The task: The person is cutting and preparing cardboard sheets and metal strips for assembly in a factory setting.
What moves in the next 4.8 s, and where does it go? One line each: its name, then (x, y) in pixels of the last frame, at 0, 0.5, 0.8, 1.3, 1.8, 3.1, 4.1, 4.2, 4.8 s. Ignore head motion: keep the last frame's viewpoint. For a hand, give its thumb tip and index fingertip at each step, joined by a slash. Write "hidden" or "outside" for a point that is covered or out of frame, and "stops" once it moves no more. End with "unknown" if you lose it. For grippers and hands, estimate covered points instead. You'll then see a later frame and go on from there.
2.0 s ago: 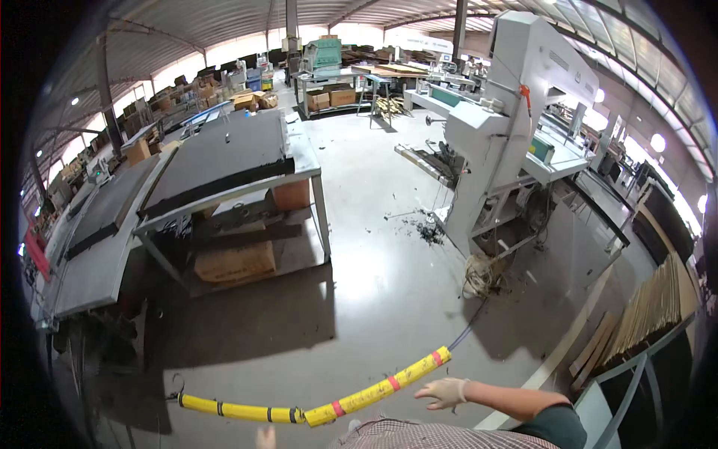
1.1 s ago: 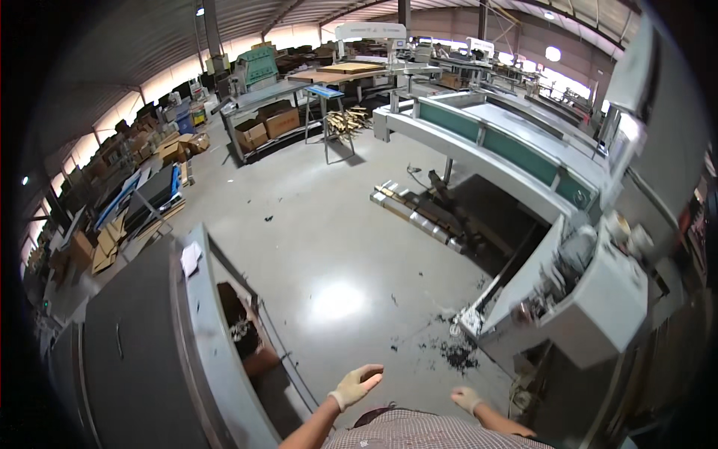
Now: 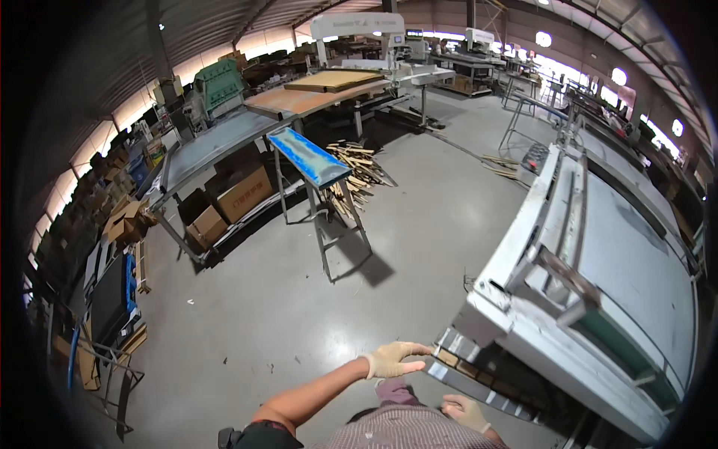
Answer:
left hand: (418, 360)/(422, 346) (385, 201)/(386, 207) (431, 129)/(437, 132) (398, 114)/(399, 121) (405, 86)/(407, 90) (364, 84)/(362, 88) (341, 89)/(340, 91) (342, 89)/(341, 91) (353, 78)/(353, 80)
right hand: (445, 404)/(444, 396) (429, 231)/(426, 227) (434, 167)/(433, 167) (420, 112)/(417, 113) (416, 106)/(415, 108) (365, 75)/(364, 74) (340, 72)/(343, 72) stops

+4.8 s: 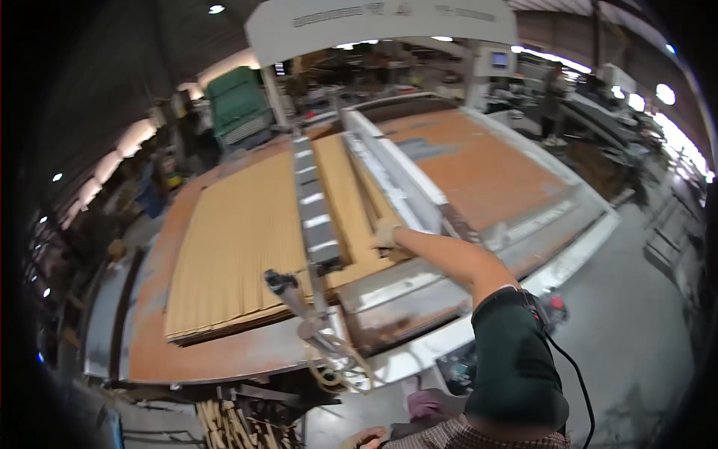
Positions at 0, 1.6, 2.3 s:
thin brown metal strip: (365, 196) (541, 248) (490, 244)
taped tan and black strip bundle: (313, 202) (313, 202) (187, 178)
left hand: (378, 443)/(381, 431) (557, 280)/(556, 277) (275, 274)/(253, 276)
right hand: (368, 250)/(380, 246) (586, 236)/(579, 229) (531, 368)/(523, 366)

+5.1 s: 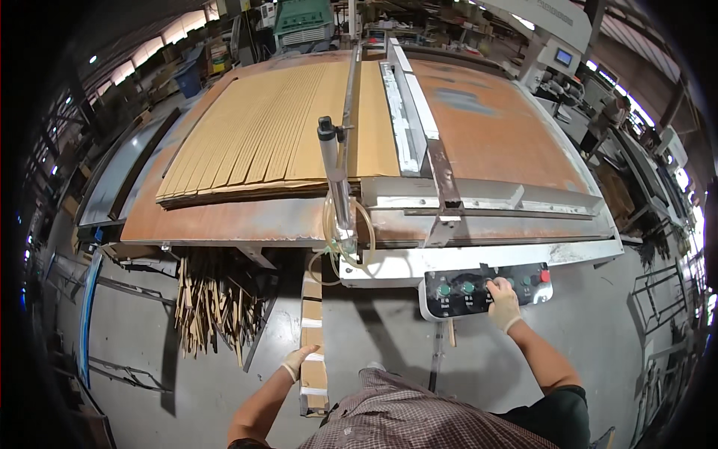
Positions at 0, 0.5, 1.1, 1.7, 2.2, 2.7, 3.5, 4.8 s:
taped tan and black strip bundle: (313, 342) (309, 336) (302, 301) hidden hidden hidden hidden hidden
taped gray and white strip bundle: (398, 116) (398, 116) (398, 116) (398, 116) (398, 116) (379, 135) (389, 142) (435, 156)
left hand: (316, 347)/(320, 351) (313, 348)/(312, 352) (307, 290)/(297, 292) (238, 255)/(256, 253) (246, 243)/(261, 249) (247, 243)/(264, 250) (252, 248)/(263, 255) (319, 337)/(321, 338)
right hand: (497, 302)/(489, 285) (499, 305)/(493, 289) (500, 306)/(497, 292) (497, 308)/(492, 296) (442, 180)/(437, 168) (366, 189)/(367, 166) (367, 164)/(371, 148) (451, 161)/(454, 156)

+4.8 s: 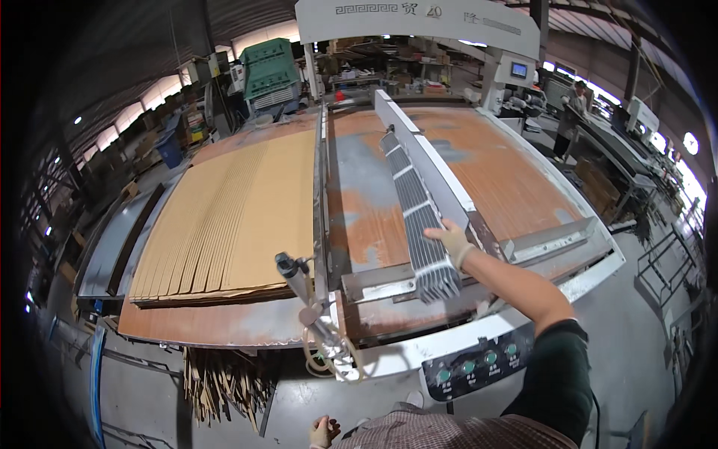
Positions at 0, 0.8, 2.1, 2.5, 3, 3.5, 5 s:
taped gray and white strip bundle: (414, 211) (435, 189) (513, 166) (459, 162) (578, 201) (672, 271) hidden
small dark-handled hand tool: hidden hidden (414, 133) (414, 133) (414, 133) (386, 236) hidden
left hand: (326, 418)/(328, 418) (359, 431)/(362, 432) (525, 313)/(525, 308) (493, 338)/(491, 334) (483, 281)/(479, 277) (394, 240)/(382, 228) (462, 439)/(454, 431)
right hand: (425, 233)/(428, 224) (456, 207)/(458, 193) (549, 178)/(536, 171) (486, 159)/(476, 163) (648, 235)/(633, 231) (672, 308)/(668, 304) (489, 405)/(480, 403)

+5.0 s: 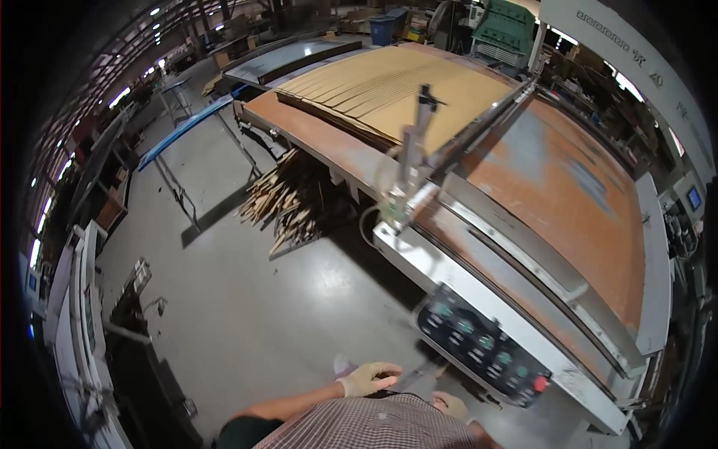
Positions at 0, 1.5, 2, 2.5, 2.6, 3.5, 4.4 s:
blue-topped metal stand: (188, 126) (205, 108) (197, 113) (196, 90) (196, 90) (196, 90) hidden
dark square metal bar: (312, 59) (312, 59) (312, 59) (332, 60) (324, 63) (359, 59) (359, 59)
dark square metal bar: hidden (267, 47) (267, 47) (270, 47) (273, 46) (307, 42) (307, 42)
black-handled knife: hidden hidden hidden (256, 62) (256, 62) (264, 52) (228, 155)
left hand: (393, 381)/(397, 372) (261, 106)/(267, 101) (234, 91)/(233, 91) (253, 68)/(254, 66) (256, 67)/(257, 66) (263, 54)/(266, 52) (260, 101)/(262, 102)
right hand: (432, 404)/(430, 396) (287, 119)/(293, 105) (322, 86)/(337, 85) (297, 79)/(307, 76) (288, 78)/(298, 74) (253, 73)/(261, 72) (222, 146)/(226, 151)

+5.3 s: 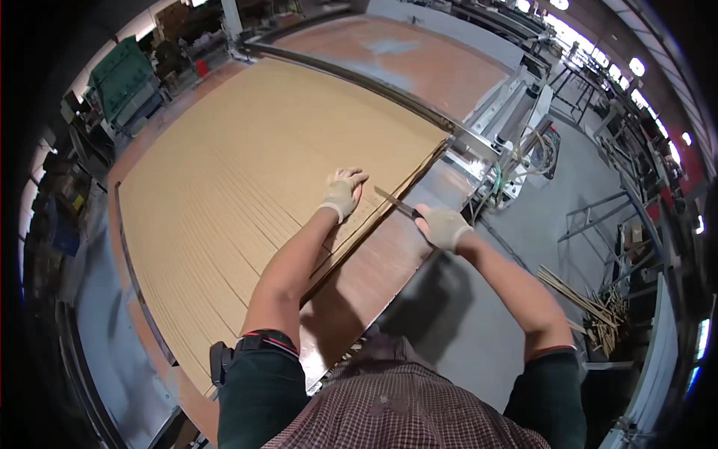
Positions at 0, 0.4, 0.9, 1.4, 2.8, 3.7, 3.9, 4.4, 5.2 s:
stack of slit tan cardboard sheets: (230, 202) (230, 202) (230, 202) (230, 202) (239, 221) (192, 286) (189, 292) (155, 329) (118, 380)
black-handled knife: (404, 208) (379, 218) (375, 200) (397, 217) (380, 257) (271, 188) (266, 184) (166, 246) (167, 334)
left hand: (358, 185)/(366, 176) (358, 189)/(364, 179) (353, 192)/(362, 182) (352, 193)/(364, 183) (340, 213)/(348, 209) (150, 358)/(143, 366) (146, 372)/(142, 378) (140, 428)/(131, 431) (252, 398)/(250, 386)
right hand: (420, 222)/(421, 212) (396, 254)/(400, 239) (402, 220)/(405, 218) (413, 229)/(413, 227) (385, 269)/(389, 267) (276, 198)/(274, 208) (271, 197)/(273, 204) (172, 257)/(178, 260) (166, 333)/(169, 335)

